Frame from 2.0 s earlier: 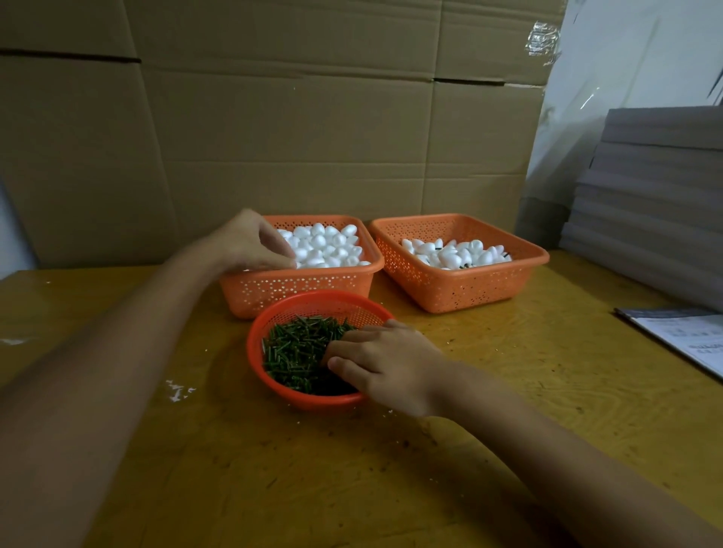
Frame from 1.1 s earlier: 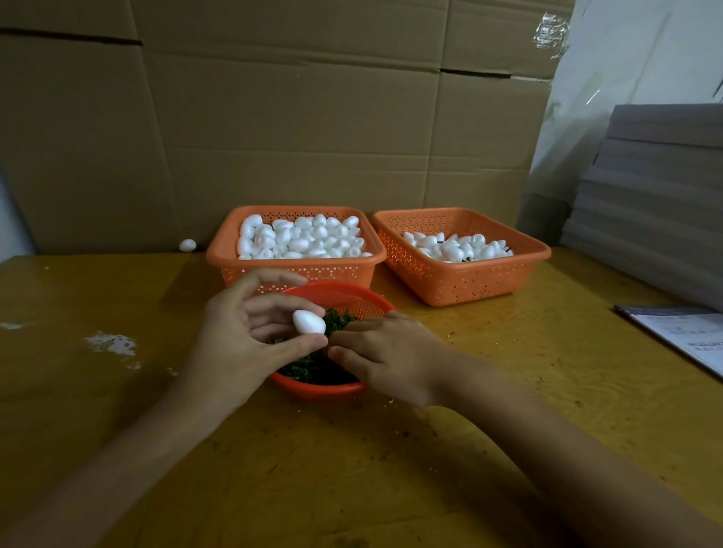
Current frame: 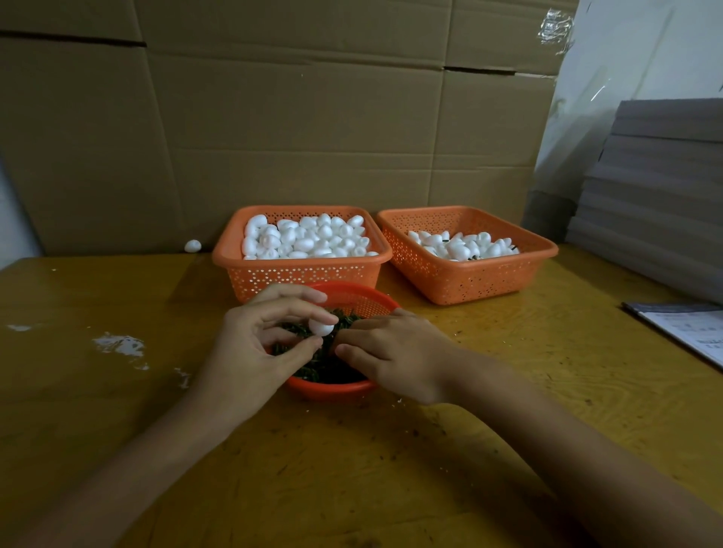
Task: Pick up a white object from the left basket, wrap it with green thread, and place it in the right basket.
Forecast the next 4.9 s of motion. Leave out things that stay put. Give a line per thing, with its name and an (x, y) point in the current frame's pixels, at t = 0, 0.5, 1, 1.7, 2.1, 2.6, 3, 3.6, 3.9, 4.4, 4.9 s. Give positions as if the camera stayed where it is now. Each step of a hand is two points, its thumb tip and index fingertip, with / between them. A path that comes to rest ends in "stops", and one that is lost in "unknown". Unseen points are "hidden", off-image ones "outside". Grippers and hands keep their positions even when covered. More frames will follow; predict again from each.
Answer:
white foam egg: (321, 327) (320, 319) (315, 318) (318, 327) (311, 314) (312, 309) (308, 306) (310, 319) (312, 319) (481, 231) hidden
short green stem: hidden hidden hidden (341, 310) (362, 303) (347, 313) (332, 305) (332, 326) (332, 324) hidden hidden
left hand: (321, 344)/(336, 322) (329, 334)/(323, 290) (315, 339)/(323, 316) (327, 347)/(328, 313) (322, 330)/(321, 279) (314, 316)/(310, 296) (305, 308)/(292, 297) (317, 328)/(310, 307) (318, 332)/(312, 310) (349, 363)/(344, 371) (354, 375)/(340, 379)
right hand: (338, 344)/(343, 357) (338, 348)/(343, 357) (344, 357)/(337, 348) (351, 310)/(349, 312) (372, 297)/(371, 292) (354, 311)/(365, 308) (353, 310)/(340, 299) (338, 324)/(344, 319) (339, 326)/(344, 320) (494, 236)/(497, 233) (345, 310)/(341, 313)

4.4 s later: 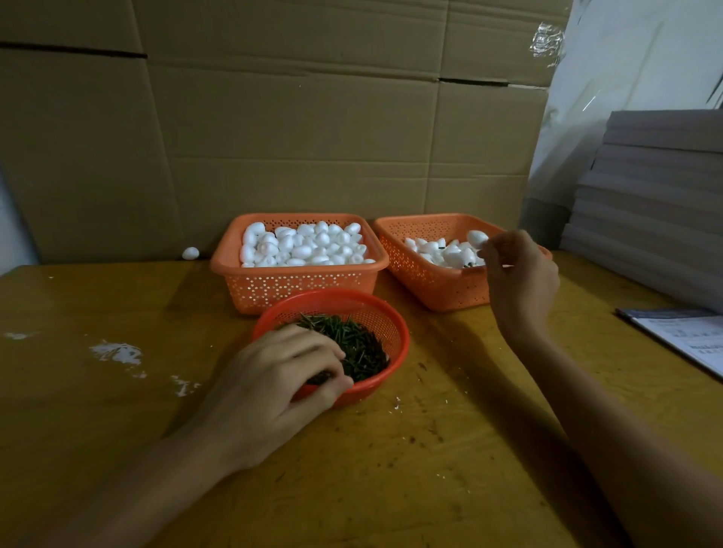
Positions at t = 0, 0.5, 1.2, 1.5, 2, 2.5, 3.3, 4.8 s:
white foam egg: hidden hidden hidden hidden (268, 233) (331, 289) (328, 311) (313, 290)
left hand: (347, 370)/(342, 378) (351, 383)/(338, 387) (318, 242)/(296, 254) (315, 255)/(295, 241) (296, 243)/(280, 231) (336, 301)/(329, 270) (331, 332)/(322, 290) (324, 298)/(312, 271)
right hand: (489, 244)/(492, 241) (343, 317)/(339, 321) (335, 347)/(326, 349) (335, 347)/(325, 349) (334, 348)/(326, 350) (333, 349)/(327, 348) (335, 352)/(338, 362) (354, 314)/(343, 305)

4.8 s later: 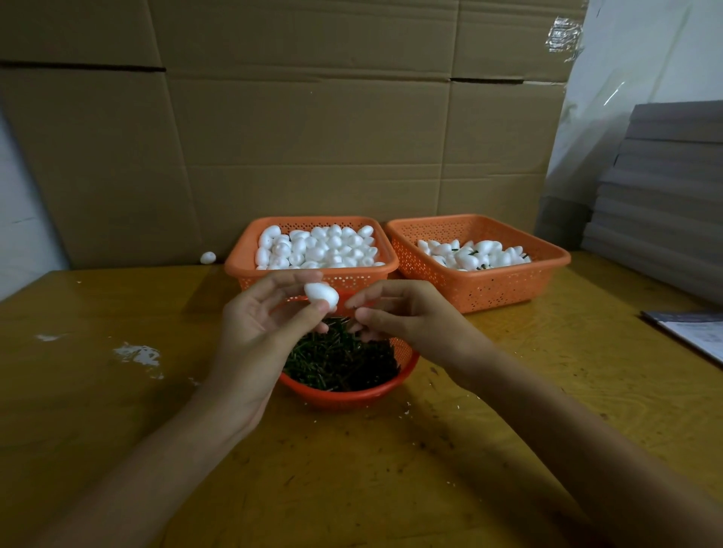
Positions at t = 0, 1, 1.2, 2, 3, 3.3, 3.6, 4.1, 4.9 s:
white foam egg: (321, 295) (323, 297) (336, 308) (351, 325) hidden hidden hidden hidden hidden
left hand: (332, 303)/(320, 276) (328, 306)/(322, 280) (340, 321)/(336, 290) (354, 341)/(357, 305) (362, 352)/(366, 366) (343, 347)/(358, 336) (340, 335)/(345, 323) (334, 333)/(343, 302) (327, 249)/(296, 249)
right hand: (364, 317)/(352, 309) (360, 319)/(349, 303) (357, 323)/(372, 303) (355, 336)/(369, 314) (403, 267)/(397, 269) (344, 338)/(347, 332) (345, 358)/(344, 336) (353, 336)/(357, 332) (354, 326)/(357, 324)

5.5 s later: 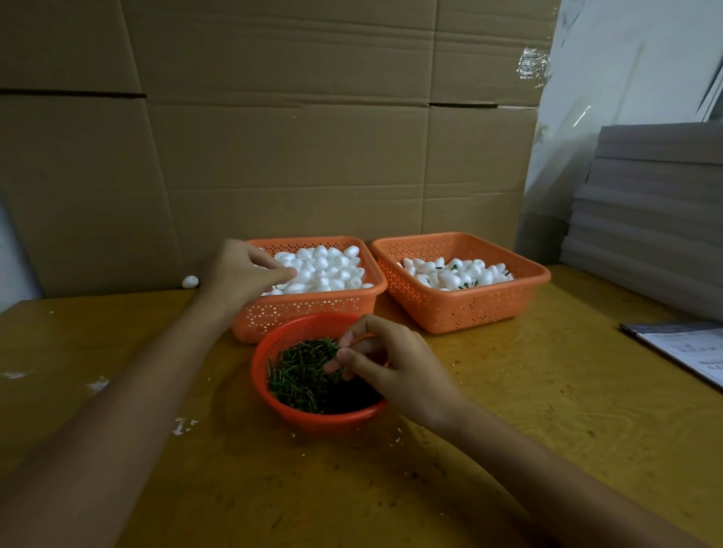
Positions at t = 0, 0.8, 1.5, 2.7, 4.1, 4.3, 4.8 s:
white foam egg: hidden (281, 322) (279, 325) (285, 339) (460, 255) (480, 257) (515, 277)
short green stem: (333, 346) (333, 345) (333, 345) (328, 346) (467, 267) (470, 269) hidden
left hand: (298, 274)/(288, 277) (277, 333)/(275, 298) (268, 331)/(271, 305) (280, 335)/(272, 326) (366, 428)/(354, 416) (356, 428)/(350, 416) (360, 416)/(349, 402)
right hand: (342, 350)/(345, 349) (337, 351)/(343, 349) (339, 350)/(344, 348) (336, 352)/(341, 350) (467, 272)/(471, 267) (471, 280)/(464, 277) (329, 377)/(341, 383)

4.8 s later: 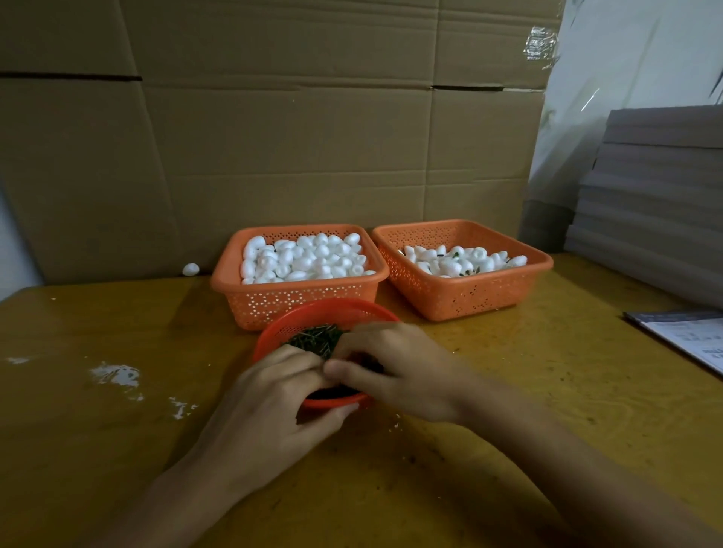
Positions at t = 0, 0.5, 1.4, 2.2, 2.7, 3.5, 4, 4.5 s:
white foam egg: hidden hidden hidden (313, 317) (301, 308) (298, 311) (297, 318) (292, 322)
short green stem: hidden hidden hidden (342, 337) (337, 325) (327, 327) stops
left hand: (358, 402)/(348, 388) (360, 404)/(345, 398) (335, 259)/(317, 253) (328, 335)/(315, 304) (303, 311)/(294, 288) (302, 322)/(290, 297) (301, 335)/(281, 294) (308, 338)/(292, 299)
right hand: (328, 363)/(340, 369) (330, 371)/(363, 391) (333, 372)/(358, 387) (352, 345)/(347, 325) (346, 333)/(344, 328) (336, 337)/(354, 318) stops

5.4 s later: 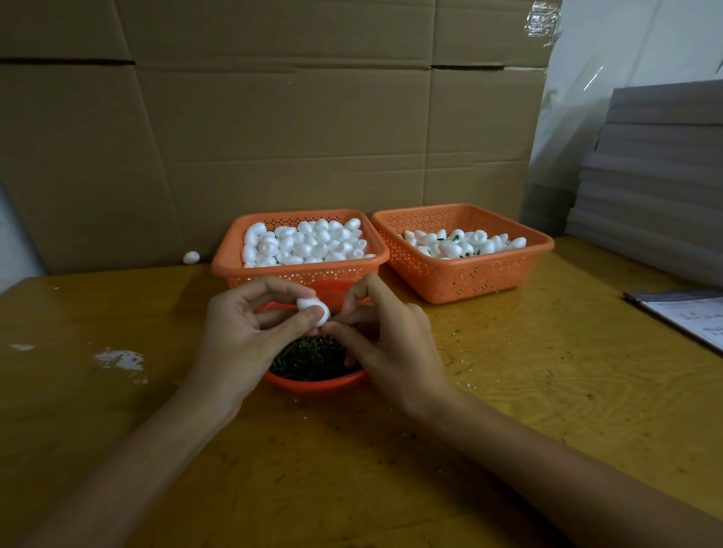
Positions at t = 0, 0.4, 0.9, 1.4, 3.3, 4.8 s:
white foam egg: (314, 311) (436, 212) hidden hidden hidden hidden
short green stem: (330, 320) (441, 229) hidden hidden hidden hidden
left hand: (320, 313)/(315, 297) (341, 325)/(340, 303) (354, 351)/(348, 376) (323, 347)/(328, 339) (329, 252)/(319, 271) (282, 328)/(283, 289)
right hand: (327, 325)/(353, 311) (436, 234)/(446, 231) (479, 239)/(479, 243) (329, 344)/(334, 346) (321, 359)/(318, 362) (334, 318)/(334, 317)

